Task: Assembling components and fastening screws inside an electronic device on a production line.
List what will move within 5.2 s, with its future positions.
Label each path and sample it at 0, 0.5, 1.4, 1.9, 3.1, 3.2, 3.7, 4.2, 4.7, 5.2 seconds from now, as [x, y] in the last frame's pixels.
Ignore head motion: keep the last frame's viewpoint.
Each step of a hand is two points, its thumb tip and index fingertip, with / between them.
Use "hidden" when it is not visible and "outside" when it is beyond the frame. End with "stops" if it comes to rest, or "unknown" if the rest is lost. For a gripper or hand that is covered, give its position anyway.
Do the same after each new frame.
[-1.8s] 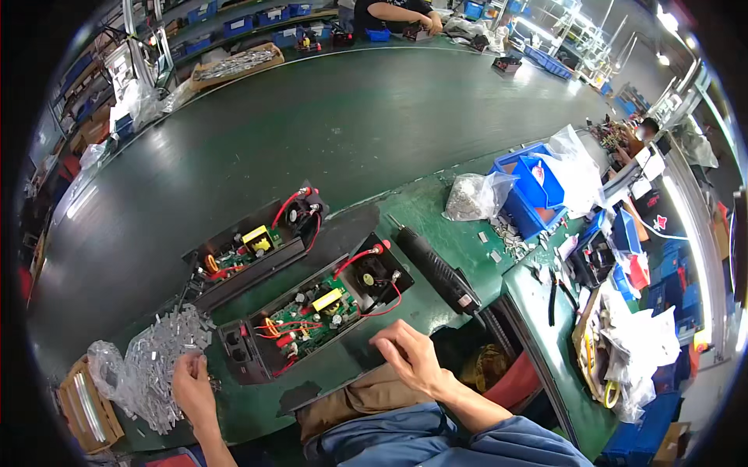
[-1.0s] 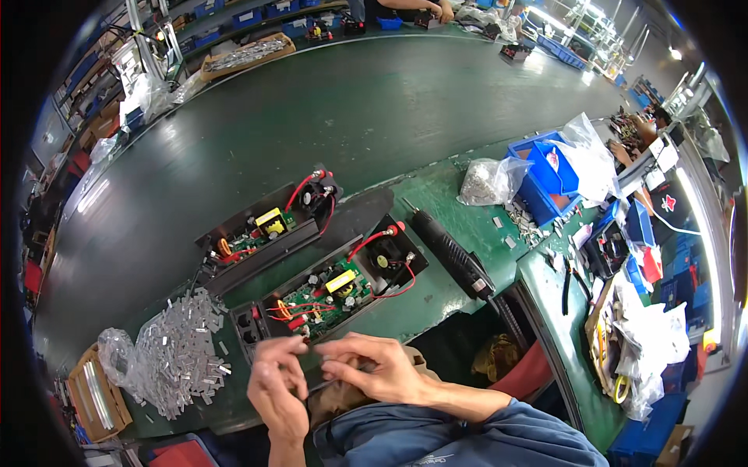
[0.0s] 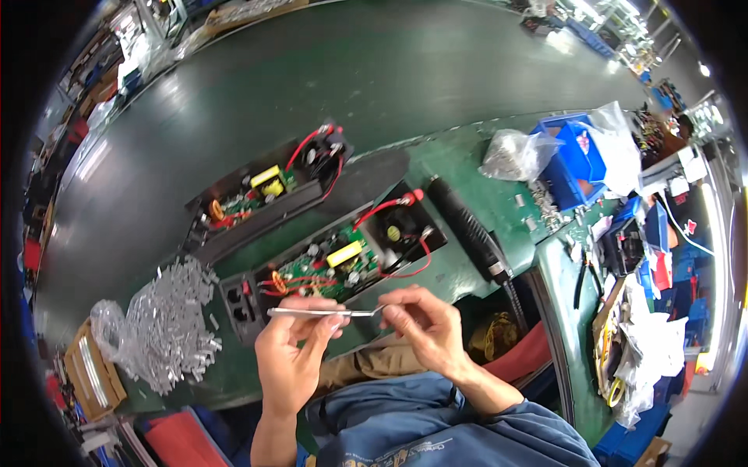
black electric screwdriver: [467, 229] [467, 229] [483, 287] [415, 372] [417, 368] [415, 369] [422, 369] [419, 372] [420, 374] [422, 367]
metal tweezers: [321, 312] [321, 306] [340, 326] [331, 317] [337, 313] [337, 314] [335, 314] [347, 329] [366, 323] [368, 321]
small metal clamp plate: [379, 308] [369, 290] hidden hidden hidden hidden hidden hidden hidden hidden
left hand: [330, 316]/[323, 305] [334, 307]/[330, 298] [345, 310]/[345, 291] [342, 300]/[341, 290] [346, 302]/[344, 289] [345, 302]/[345, 289] [343, 303]/[341, 292] [338, 318]/[339, 298] [347, 320]/[352, 295] [353, 312]/[351, 301]
right hand: [385, 311]/[378, 298] [442, 289]/[446, 272] [479, 325]/[498, 294] [417, 409]/[425, 382] [449, 365]/[413, 383] [448, 367]/[413, 384] [456, 359]/[412, 382] [426, 397]/[417, 386] [450, 370]/[415, 384] [449, 358]/[407, 383]

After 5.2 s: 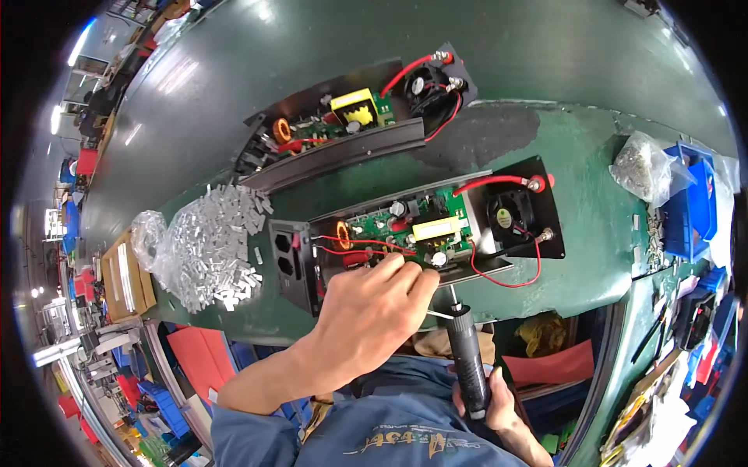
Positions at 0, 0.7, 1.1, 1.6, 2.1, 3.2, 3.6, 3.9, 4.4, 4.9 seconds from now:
open black power inverter with circuit board: [423, 233] outside [271, 32] stops
open black power inverter with circuit board: [351, 124] [351, 124] [351, 124] [395, 144] [440, 233] [419, 250] [427, 237] [435, 236] [424, 240] [415, 243]
black electric screwdriver: [466, 357] [488, 355] [508, 346] [551, 319] [590, 249] [577, 221] [584, 246] stops
metal tweezers: [435, 313] outside [383, 60] [382, 73] [360, 199] [404, 315] [379, 306] [388, 299] [370, 261] [352, 220]
left hand: [421, 296]/[422, 284] [415, 1]/outside [390, 71]/[352, 75] [368, 86]/[340, 97] [367, 213]/[366, 187] [404, 314]/[386, 306] [390, 300]/[369, 297] [396, 301]/[379, 296] [339, 299]/[328, 301] [346, 221]/[356, 192]
right hand: [498, 367]/[446, 372] [505, 377]/[480, 363] [525, 371]/[493, 359] [564, 348]/[539, 330] [570, 305]/[577, 297] [570, 254]/[577, 236] [646, 228]/[652, 216] [653, 196]/[651, 185] [654, 187]/[655, 182] [676, 209]/[679, 195]

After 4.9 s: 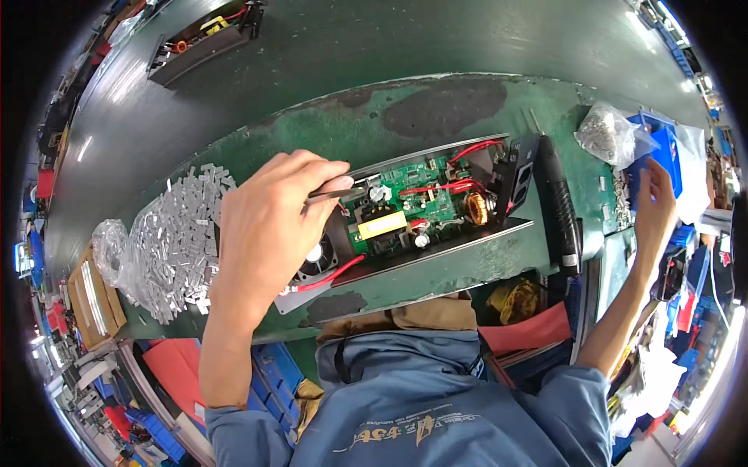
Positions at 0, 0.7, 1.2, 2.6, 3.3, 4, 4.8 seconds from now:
metal tweezers: [330, 194] [292, 279] [356, 257] [356, 258] [356, 255] [356, 256] [341, 257]
small metal nut: hidden hidden [423, 274] [425, 271] [422, 272] [424, 271] [408, 267]
left hand: [323, 197]/[332, 164] [267, 257]/[347, 265] [376, 273]/[368, 248] [376, 269]/[365, 246] [379, 268]/[366, 248] [378, 270]/[365, 246] [362, 265]/[355, 250]
right hand: [643, 171]/[646, 159] [446, 288]/[444, 275] [427, 284]/[435, 271] [427, 280]/[445, 266] [425, 281]/[434, 269] [425, 283]/[432, 265] [523, 254]/[536, 242]

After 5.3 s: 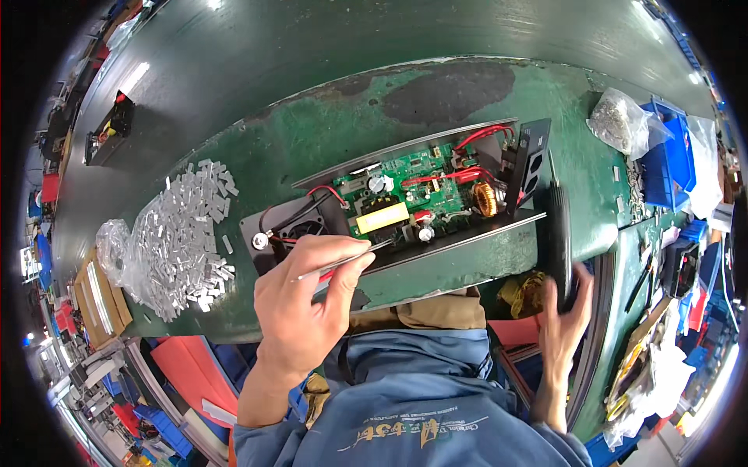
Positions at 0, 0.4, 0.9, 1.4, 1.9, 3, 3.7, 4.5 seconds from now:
black electric screwdriver: [560, 245] [440, 328] [434, 328] [437, 338] [432, 339] [426, 343] [539, 312] [595, 166]
metal tweezers: [339, 263] [344, 260] [347, 264] [349, 267] [348, 268] [353, 281] hidden hidden
left hand: [358, 259]/[353, 248] [364, 255]/[355, 248] [365, 257]/[361, 244] [364, 260]/[360, 247] [366, 261]/[361, 251] [370, 272]/[367, 260] [179, 281]/[191, 252] [205, 259]/[201, 250]
right hand: [544, 283]/[564, 261] [443, 371]/[449, 340] [454, 360]/[441, 339] [476, 353]/[430, 353] [462, 351]/[420, 352] [455, 359]/[418, 355] [555, 324]/[517, 310] [544, 256]/[548, 244]

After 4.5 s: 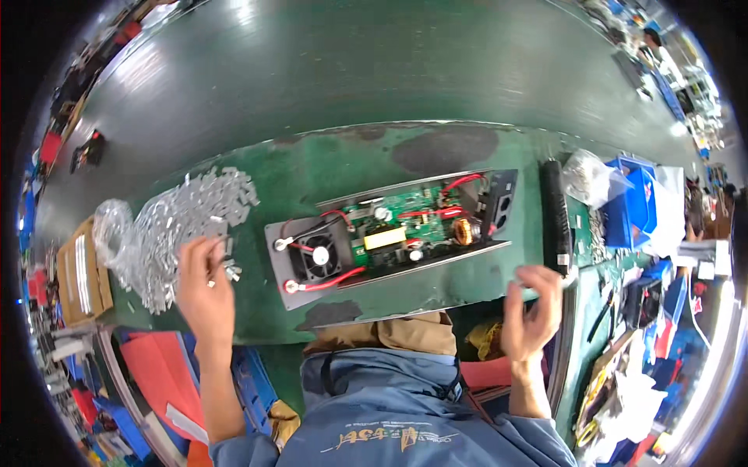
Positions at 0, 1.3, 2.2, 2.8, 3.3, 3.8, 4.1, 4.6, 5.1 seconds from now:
black electric screwdriver: [556, 216] [556, 216] [491, 339] [455, 340] [456, 349] [453, 347] [464, 348] [457, 346] [508, 335]
metal tweezers: hidden [414, 272] [421, 269] [420, 263] [418, 269] [436, 289] [442, 299] [441, 300] hidden
small metal clamp plate: hidden [462, 287] [453, 244] [451, 243] [450, 247] hidden hidden hidden hidden
left hand: [218, 259]/[216, 250] [424, 278]/[417, 264] [430, 264]/[431, 250] [430, 262]/[432, 246] [424, 266]/[432, 253] [420, 286]/[435, 256] [419, 285]/[431, 258] [419, 286]/[431, 260] [399, 266]/[400, 246]
right hand: [510, 286]/[513, 276] [471, 290]/[469, 275] [464, 384]/[474, 363] [488, 364]/[453, 355] [490, 350]/[434, 369] [466, 376]/[440, 365] [479, 374]/[436, 372] [487, 361]/[452, 349] [523, 346]/[493, 341]

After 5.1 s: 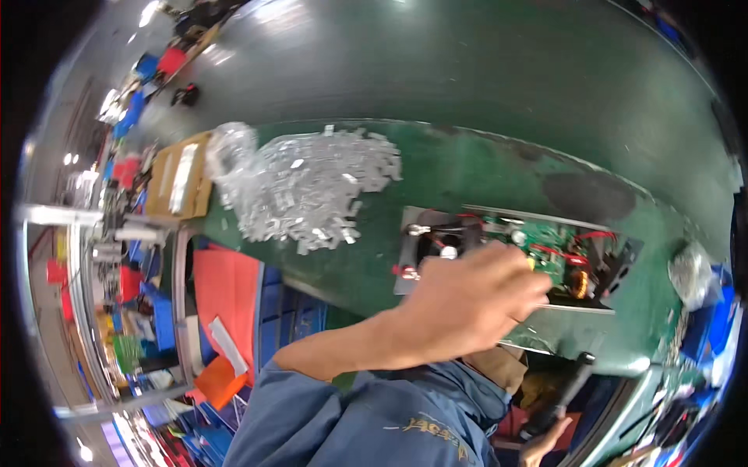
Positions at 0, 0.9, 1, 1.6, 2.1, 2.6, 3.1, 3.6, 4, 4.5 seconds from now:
black electric screwdriver: [561, 397] [641, 290] [641, 290] [641, 290] [641, 290] [635, 294] [503, 386] [502, 378] [498, 382] [497, 385]
metal tweezers: hidden hidden hidden [482, 274] [531, 284] [517, 296] [510, 301] stops
small metal clamp plate: hidden hidden hidden [542, 355] [557, 328] [555, 290] [546, 289] [545, 290] [544, 290] hidden
left hand: [512, 294]/[521, 276] [337, 215]/[330, 204] [407, 269]/[401, 234] [500, 272]/[512, 270] [538, 303]/[537, 281] [526, 298]/[536, 287] [519, 299]/[529, 288] [519, 297]/[531, 287] [521, 300]/[530, 288] [526, 307]/[539, 292]
right hand: [568, 414]/[546, 396] [507, 305]/[516, 282] [471, 301]/[481, 279] [552, 327]/[549, 325] [555, 333]/[558, 319] [612, 347]/[644, 330] [474, 418]/[495, 401] [509, 410]/[504, 388] [508, 409]/[489, 392] [505, 413]/[478, 395]

